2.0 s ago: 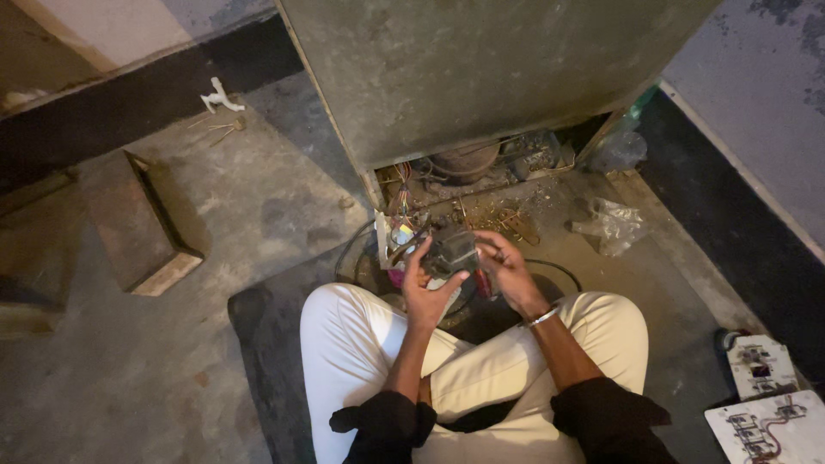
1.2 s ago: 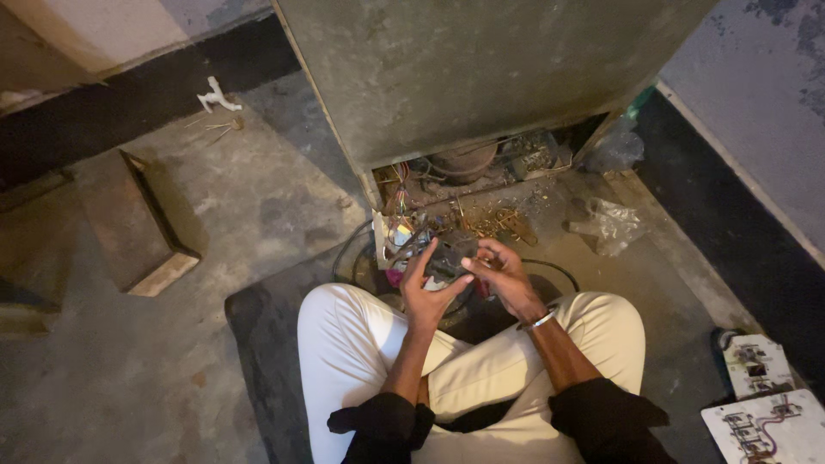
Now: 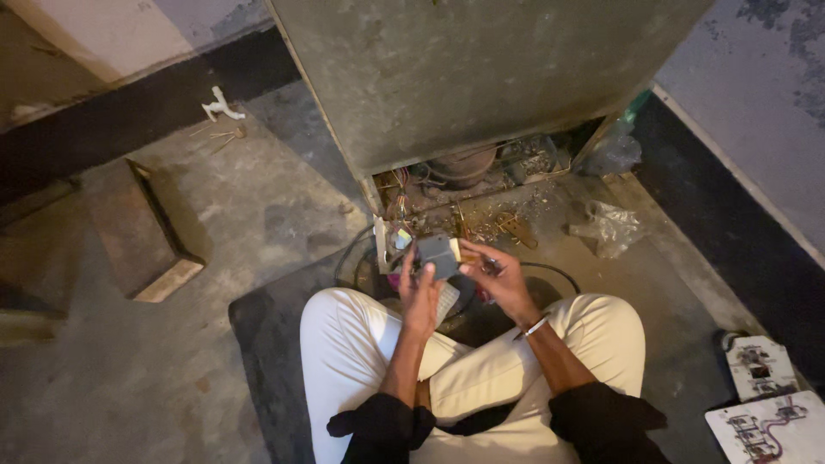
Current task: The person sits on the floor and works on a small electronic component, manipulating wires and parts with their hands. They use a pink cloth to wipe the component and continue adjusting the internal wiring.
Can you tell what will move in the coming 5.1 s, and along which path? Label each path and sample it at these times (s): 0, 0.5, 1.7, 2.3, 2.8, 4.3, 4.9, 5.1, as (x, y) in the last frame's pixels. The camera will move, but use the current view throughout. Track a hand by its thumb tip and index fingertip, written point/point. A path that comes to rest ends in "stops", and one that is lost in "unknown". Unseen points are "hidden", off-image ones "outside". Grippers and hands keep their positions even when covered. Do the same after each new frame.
dark grey relay component: (438, 256) (432, 260) (439, 267) (437, 266) (434, 266) (469, 256) stops
left hand: (429, 267)/(415, 248) (409, 264)/(427, 254) (424, 268)/(444, 266) (422, 269)/(443, 267) (430, 273)/(418, 254) (456, 276)/(453, 255) (447, 275)/(454, 263) (449, 273)/(453, 262)
right hand: (461, 270)/(461, 241) (450, 289)/(455, 245) (453, 285)/(451, 254) (456, 281)/(453, 254) (456, 280)/(454, 252) (478, 254)/(475, 246) stops

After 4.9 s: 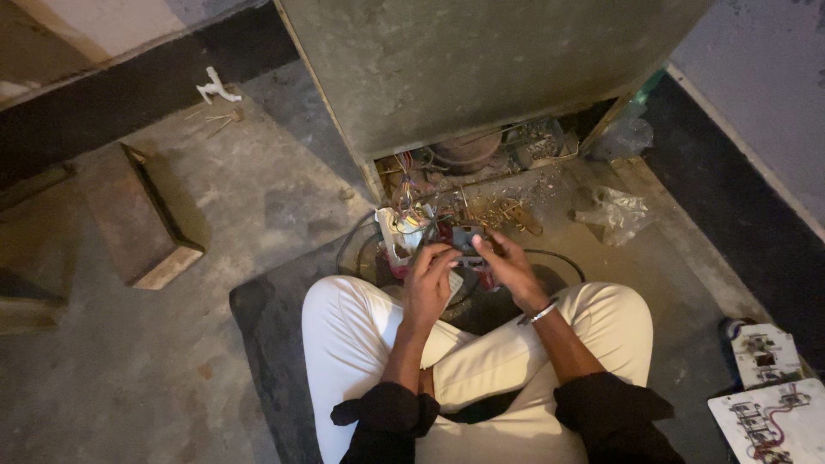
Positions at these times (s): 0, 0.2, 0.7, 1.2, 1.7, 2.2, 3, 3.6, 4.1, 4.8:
left hand: (449, 265)/(456, 252) (450, 262)/(454, 251) (457, 267)/(455, 255) (459, 271)/(455, 259) stops
right hand: (478, 241)/(473, 235) (475, 242)/(477, 238) (474, 254)/(476, 241) (480, 263)/(482, 238) (476, 266)/(479, 244) (475, 266)/(475, 241) (480, 254)/(487, 243) (478, 248)/(484, 237) (459, 274)/(473, 241) (472, 273)/(486, 233)

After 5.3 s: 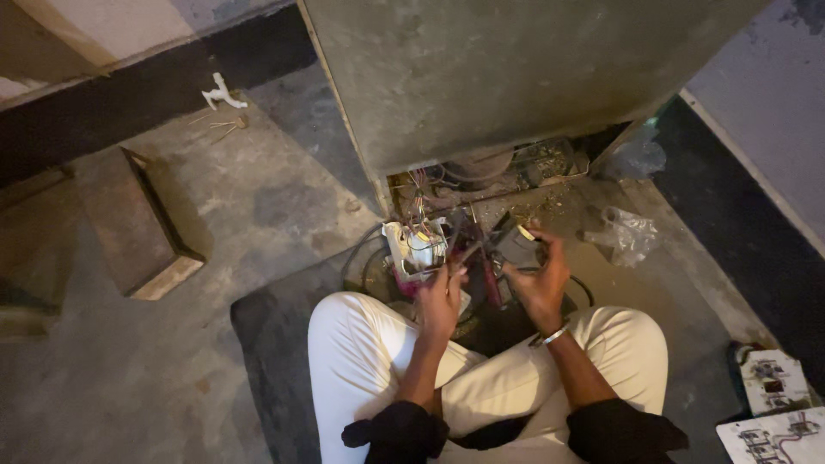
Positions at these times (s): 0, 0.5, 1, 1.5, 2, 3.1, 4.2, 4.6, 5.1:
dark grey relay component: (518, 247) (502, 215) (451, 210) (460, 220) (450, 224) (433, 215) hidden hidden hidden
left hand: (459, 272)/(459, 264) (470, 283)/(479, 247) (463, 288)/(471, 243) (451, 263)/(433, 244) (459, 272)/(460, 248) (430, 228)/(426, 227) (431, 194)/(419, 186) (409, 200)/(399, 189) (414, 195)/(404, 182)
right hand: (506, 262)/(533, 232) (510, 225)/(521, 213) (484, 240)/(465, 227) (450, 240)/(474, 221) (447, 235)/(459, 218) (438, 221)/(432, 228) (426, 215)/(416, 223) (418, 215)/(410, 220) (433, 213)/(427, 206)

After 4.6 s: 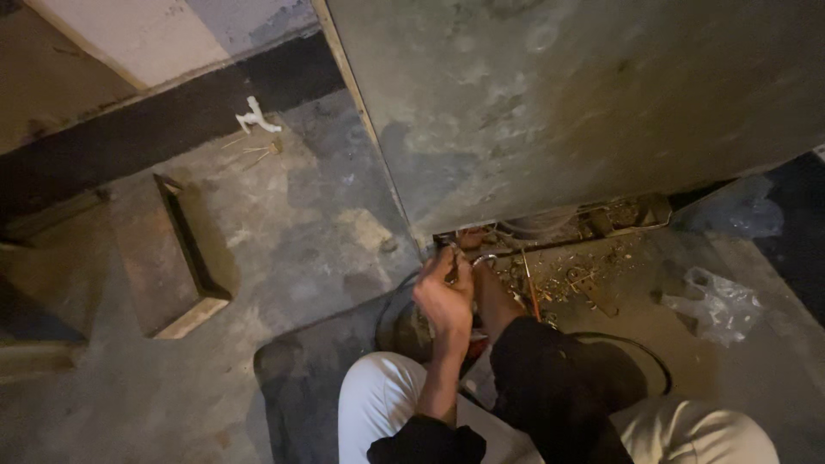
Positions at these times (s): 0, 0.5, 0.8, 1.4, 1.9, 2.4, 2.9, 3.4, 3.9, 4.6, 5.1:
white plastic wiring box: (458, 322) (458, 322) (458, 322) (458, 322) (458, 322) (458, 322) (458, 322) (471, 329) (469, 324) (489, 327) (481, 314)
pink patterned cloth: (476, 343) (476, 343) (476, 343) (476, 343) (476, 343) (476, 343) (476, 343) (476, 343) (476, 343) (476, 343) (495, 338)
left hand: (460, 255)/(449, 242) (466, 248)/(454, 232) (465, 256)/(454, 239) (463, 265)/(459, 249) (484, 258)/(480, 254) (492, 253)/(490, 256) (489, 323)/(483, 301) (489, 348)/(478, 322) (475, 351)/(479, 327) (496, 351)/(499, 337) (467, 337)/(473, 321)
right hand: (460, 250)/(451, 255) (478, 250)/(472, 241) (520, 250)/(507, 245) (485, 230)/(486, 234) (473, 224)/(467, 221) (496, 257)/(487, 249) (496, 335)/(497, 296) (516, 344)/(512, 326) (514, 341)/(509, 323) (526, 327)/(516, 309) (520, 329)/(512, 313)

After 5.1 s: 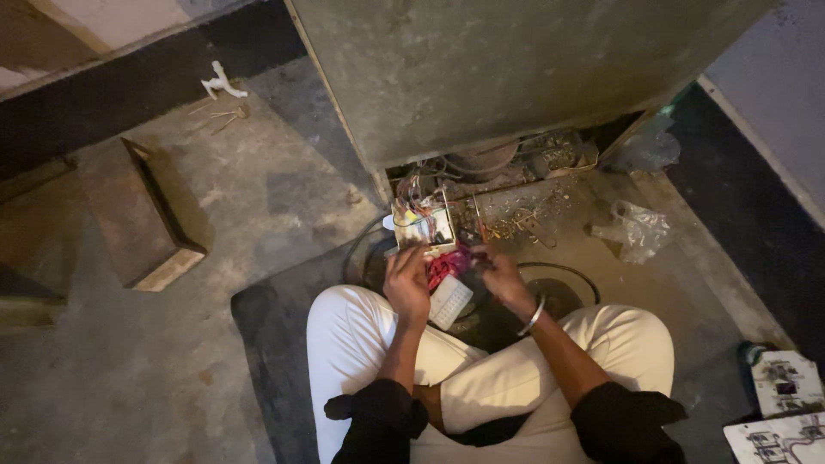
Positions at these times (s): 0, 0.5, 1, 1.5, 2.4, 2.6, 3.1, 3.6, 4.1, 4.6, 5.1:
pink patterned cloth: (447, 267) (448, 267) (459, 254) (467, 248) (471, 259) (474, 253) (463, 252) (498, 244) (471, 252) (415, 254) (414, 233)
left hand: (420, 261)/(423, 245) (423, 260)/(426, 247) (429, 262)/(430, 249) (459, 276)/(444, 247) (453, 271)/(434, 239) (479, 287)/(456, 247) (473, 285)/(462, 262) (458, 291)/(445, 262) (459, 304)/(441, 264) (451, 309)/(443, 286) (448, 313)/(444, 291)
right hand: (473, 266)/(466, 252) (453, 288)/(453, 275) (483, 244)/(484, 239) (504, 237)/(502, 235) (498, 251)/(495, 238) (492, 247)/(483, 233) (459, 270)/(460, 233) (499, 242)/(502, 221) (479, 263)/(472, 239) (431, 254)/(423, 249) (425, 248)/(427, 252)

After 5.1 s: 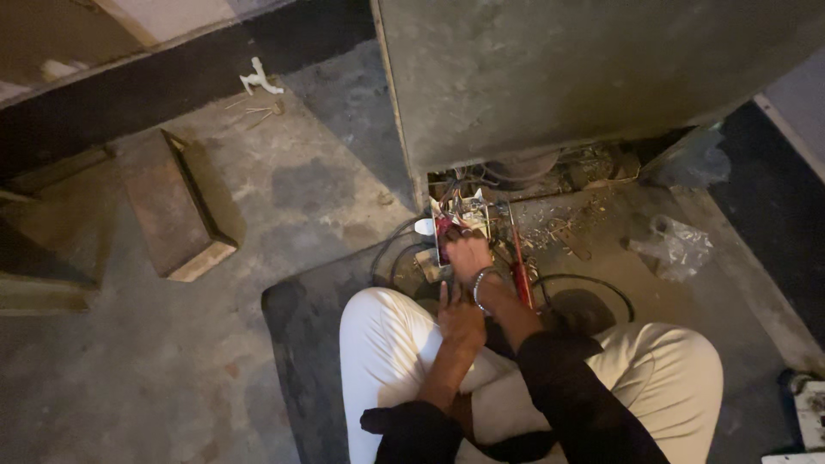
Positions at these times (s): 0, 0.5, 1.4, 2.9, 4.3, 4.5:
white plastic wiring box: (459, 220) (459, 220) (459, 220) (459, 220) (459, 237) (458, 236)
pink patterned cloth: (445, 237) (444, 243) (445, 243) (515, 271) (498, 285) (507, 263)
left hand: (479, 321)/(475, 298) (482, 316)/(471, 284) (478, 319)/(475, 284) (480, 286)/(478, 264) (455, 254)/(448, 234) (444, 239)/(445, 227)
right hand: (455, 253)/(457, 256) (448, 259)/(451, 258) (447, 255)/(450, 249) (521, 276)/(519, 258) (496, 299)/(486, 262) (490, 319)/(480, 274)

